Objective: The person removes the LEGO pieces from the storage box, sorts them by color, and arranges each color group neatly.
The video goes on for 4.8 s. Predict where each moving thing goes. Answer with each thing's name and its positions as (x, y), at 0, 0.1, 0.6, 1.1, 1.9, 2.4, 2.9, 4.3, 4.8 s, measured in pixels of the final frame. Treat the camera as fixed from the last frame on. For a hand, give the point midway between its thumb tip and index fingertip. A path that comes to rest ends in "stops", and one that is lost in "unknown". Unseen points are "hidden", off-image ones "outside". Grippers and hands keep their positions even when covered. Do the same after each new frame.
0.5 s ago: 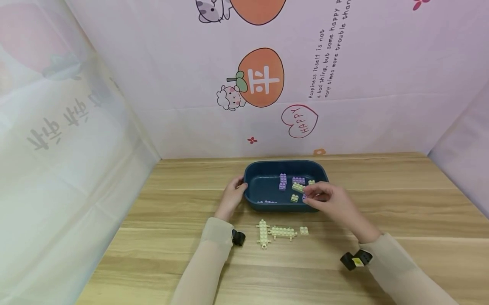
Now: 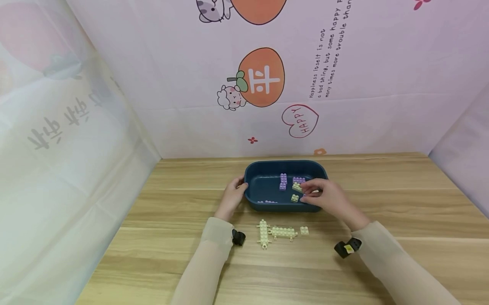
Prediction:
small square cream brick: (295, 198) (295, 198) (295, 198) (293, 198) (293, 197) (291, 192) (292, 186) (319, 229) (317, 230)
right hand: (307, 193) (305, 194) (301, 195) (299, 197) (298, 197) (296, 193) (297, 186) (324, 231) (321, 233)

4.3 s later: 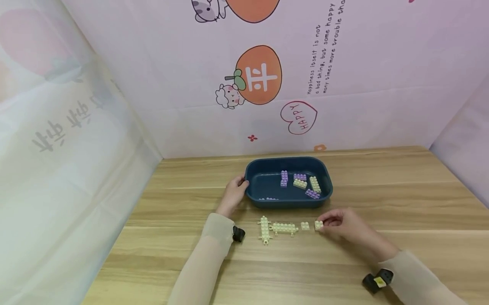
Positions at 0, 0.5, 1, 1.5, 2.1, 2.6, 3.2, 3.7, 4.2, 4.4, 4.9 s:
right hand: (323, 227) (321, 228) (321, 229) (322, 224) (324, 218) (326, 212) (326, 197) (318, 183) (310, 179) (307, 179) (305, 180)

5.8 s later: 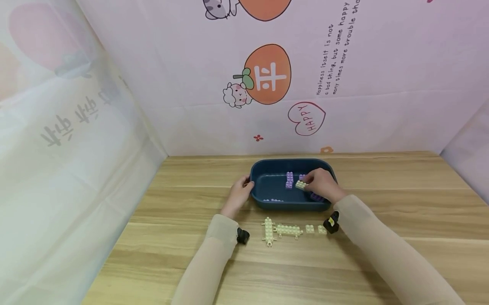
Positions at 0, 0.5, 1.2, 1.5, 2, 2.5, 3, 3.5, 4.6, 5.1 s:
medium rectangular cream brick: (302, 186) (299, 184) (299, 182) (299, 181) (303, 181) (309, 181) (323, 188) (334, 198) (340, 226) (339, 229)
right hand: (308, 185) (307, 186) (307, 183) (306, 181) (310, 182) (316, 181) (329, 188) (342, 199) (348, 228) (347, 232)

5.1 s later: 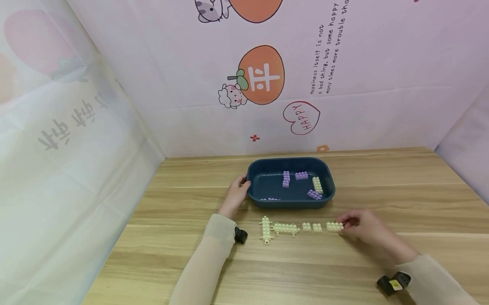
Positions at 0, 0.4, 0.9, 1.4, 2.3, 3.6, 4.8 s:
long rectangular cream brick: (318, 185) (318, 185) (318, 185) (318, 185) (318, 185) (314, 181) (306, 180)
right hand: (343, 229) (343, 229) (346, 230) (348, 218) (331, 189) (313, 180) (310, 184)

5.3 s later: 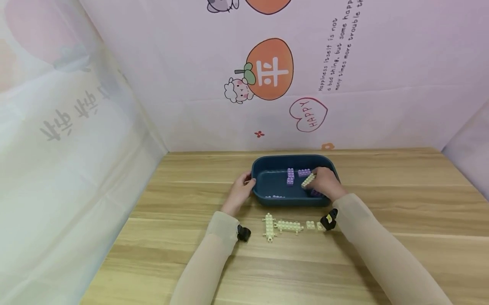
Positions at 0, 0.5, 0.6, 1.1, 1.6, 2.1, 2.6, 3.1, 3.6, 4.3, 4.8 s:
long rectangular cream brick: (309, 180) (307, 181) (307, 180) (305, 176) (302, 173) (302, 169) (308, 170) (318, 178) (342, 193) (362, 211) (361, 223)
right hand: (314, 180) (311, 179) (310, 178) (309, 176) (307, 172) (306, 169) (313, 169) (323, 177) (346, 191) (367, 211) (366, 222)

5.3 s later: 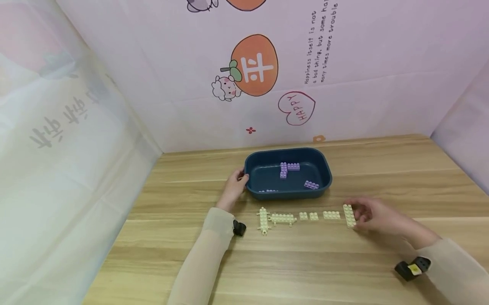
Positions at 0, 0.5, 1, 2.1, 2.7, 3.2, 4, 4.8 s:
right hand: (353, 215) (354, 215) (357, 207) (332, 182) (311, 178) (295, 173) (288, 176) (283, 179)

